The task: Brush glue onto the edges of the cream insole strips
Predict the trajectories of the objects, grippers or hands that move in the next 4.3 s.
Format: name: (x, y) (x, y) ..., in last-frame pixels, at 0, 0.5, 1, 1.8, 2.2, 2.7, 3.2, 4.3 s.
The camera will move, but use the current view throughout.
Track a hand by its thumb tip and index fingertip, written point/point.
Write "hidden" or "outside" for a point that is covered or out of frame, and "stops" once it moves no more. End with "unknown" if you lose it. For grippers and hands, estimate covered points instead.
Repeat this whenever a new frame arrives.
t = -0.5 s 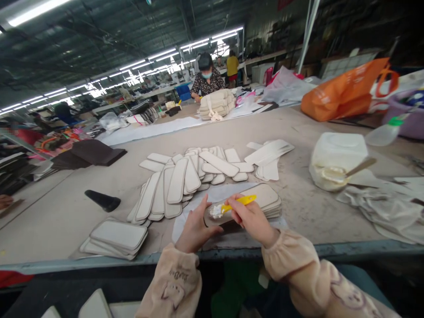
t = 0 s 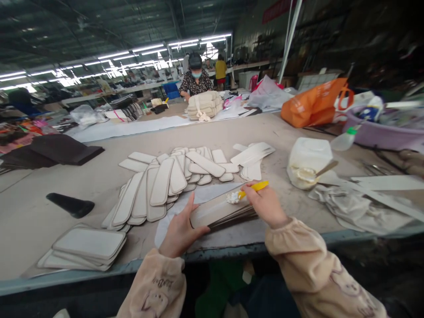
yellow-handled glue brush: (248, 191) (231, 203) (268, 186) (225, 213) (235, 206) (251, 193) (314, 176) (353, 171)
left hand: (207, 227)/(192, 192) (210, 229)/(193, 192) (209, 228)/(195, 192) (209, 228)/(192, 192) (211, 231)/(193, 191) (211, 230)/(192, 191) (203, 221)/(192, 192) (239, 159)/(236, 157)
right hand: (245, 186)/(242, 193) (227, 198)/(225, 206) (264, 183)/(261, 188) (221, 210)/(218, 213) (230, 202)/(228, 209) (247, 190)/(244, 195) (312, 169)/(302, 174) (358, 163)/(340, 167)

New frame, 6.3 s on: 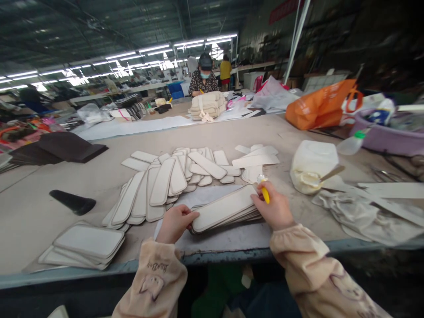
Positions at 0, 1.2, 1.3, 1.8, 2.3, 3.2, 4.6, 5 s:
yellow-handled glue brush: (264, 190) (226, 210) (238, 205) (269, 189) (290, 179) (286, 181) (276, 185) (271, 190)
cream insole strip: (225, 208) (223, 209) (224, 209) (225, 209) (229, 190) (225, 189) (217, 191) (213, 193)
left hand: (200, 212)/(193, 220) (198, 211)/(195, 212) (199, 211)/(196, 212) (198, 211)/(196, 211) (190, 195)/(192, 194) (189, 196)/(191, 194) (202, 197)/(203, 193) (203, 199)/(201, 196)
right hand: (256, 195)/(257, 190) (219, 226)/(222, 218) (229, 218)/(232, 210) (258, 195)/(262, 189) (267, 182)/(286, 176) (266, 180)/(281, 178) (257, 187)/(271, 183) (250, 190)/(264, 189)

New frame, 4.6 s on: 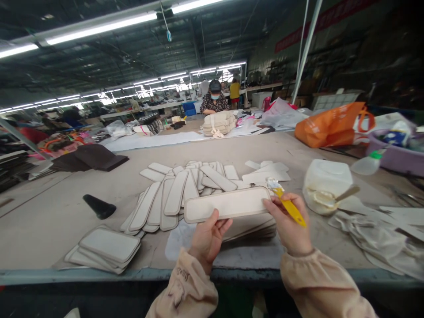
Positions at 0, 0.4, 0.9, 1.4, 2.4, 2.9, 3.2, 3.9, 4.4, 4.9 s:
yellow-handled glue brush: (286, 202) (281, 207) (280, 207) (312, 198) (230, 222) (269, 214) (226, 244) (232, 231) (282, 208) (243, 230)
cream insole strip: (228, 204) (224, 206) (222, 205) (178, 189) (179, 195) stops
left hand: (214, 210)/(215, 205) (215, 211)/(214, 209) (208, 206)/(209, 204) (177, 181)/(175, 180) (222, 245)/(207, 208) (221, 244)/(206, 206) (220, 243)/(204, 205) (222, 255)/(203, 207) (221, 249)/(205, 206) (219, 244)/(206, 206)
right hand: (267, 202)/(281, 199) (261, 205)/(275, 205) (264, 206)/(276, 203) (301, 194)/(305, 196) (229, 216)/(234, 238) (264, 213)/(263, 211) (221, 241)/(220, 242) (229, 224)/(229, 236) (276, 203)/(273, 210) (243, 223)/(240, 224)

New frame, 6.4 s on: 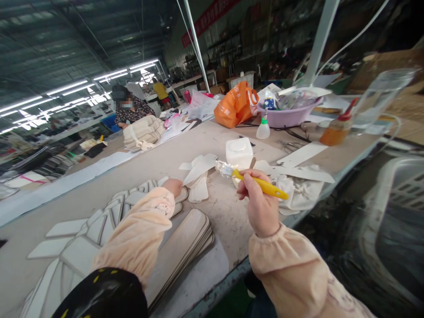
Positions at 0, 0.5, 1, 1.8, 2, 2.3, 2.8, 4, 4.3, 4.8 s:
yellow-handled glue brush: (252, 180) (222, 186) (198, 210) (200, 210) (200, 209) (201, 209) (200, 208) (202, 208) (200, 206) (204, 201)
cream insole strip: (199, 170) (174, 224) (171, 252) (177, 253) (177, 253) (177, 253) (176, 256) (171, 256) (169, 256) (170, 261)
left hand: (185, 181)/(183, 183) (117, 257)/(130, 250) (119, 294)/(119, 295) (132, 290)/(131, 295) (132, 291)/(132, 293) (132, 291)/(134, 291) (132, 290)/(138, 283) (129, 291)/(134, 279) (127, 295)/(129, 280) (134, 298)/(147, 273)
right hand: (248, 176)/(242, 174) (211, 197)/(213, 186) (189, 218)/(193, 208) (193, 220)/(194, 211) (193, 220)/(194, 211) (193, 219)/(195, 210) (192, 219)/(193, 211) (191, 220)/(197, 209) (185, 219)/(197, 205) (188, 211)/(203, 198)

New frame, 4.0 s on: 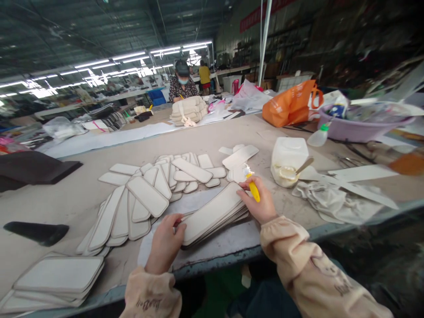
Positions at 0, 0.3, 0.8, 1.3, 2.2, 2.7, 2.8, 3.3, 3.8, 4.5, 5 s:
yellow-handled glue brush: (252, 185) (254, 182) (261, 178) (265, 177) (274, 171) (273, 175) (275, 171) (290, 170) (294, 171) (298, 173) (314, 172)
cream insole strip: (211, 214) (212, 212) (215, 214) (218, 212) (218, 203) (215, 204) (211, 199) (186, 153) (189, 164) stops
left hand: (183, 223)/(183, 218) (184, 223)/(182, 216) (198, 224)/(201, 215) (199, 222)/(201, 214) (199, 220)/(199, 209) (195, 217)/(196, 208) (188, 208)/(190, 200) (173, 152)/(174, 150) (196, 241)/(186, 208) (198, 236)/(190, 213) (197, 235)/(191, 211)
right hand: (239, 191)/(246, 184) (239, 187)/(249, 180) (246, 181)/(257, 176) (249, 179)/(262, 175) (257, 174)/(270, 171) (259, 174)/(270, 173) (263, 173)/(271, 172) (284, 165)/(279, 168) unknown

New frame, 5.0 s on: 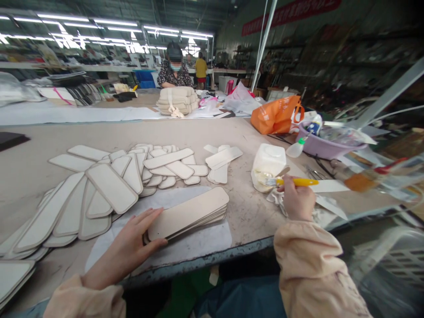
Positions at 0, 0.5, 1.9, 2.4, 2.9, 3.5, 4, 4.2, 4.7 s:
yellow-handled glue brush: (288, 181) (240, 191) (180, 219) (232, 188) (231, 189) (217, 197) (267, 180) (294, 179) (303, 180)
left hand: (165, 237)/(161, 209) (163, 247)/(152, 199) (165, 248)/(151, 198) (164, 243)/(153, 198) (164, 243)/(155, 199) (165, 246)/(156, 200) (158, 236)/(155, 200) (189, 183)/(188, 176) (217, 160)/(213, 156)
right hand: (286, 176)/(279, 190) (238, 183)/(232, 189) (175, 214)/(178, 241) (227, 184)/(228, 203) (225, 185)/(224, 205) (211, 193)/(213, 214) (270, 173)/(257, 179) (312, 172)/(288, 173) (314, 174)/(296, 173)

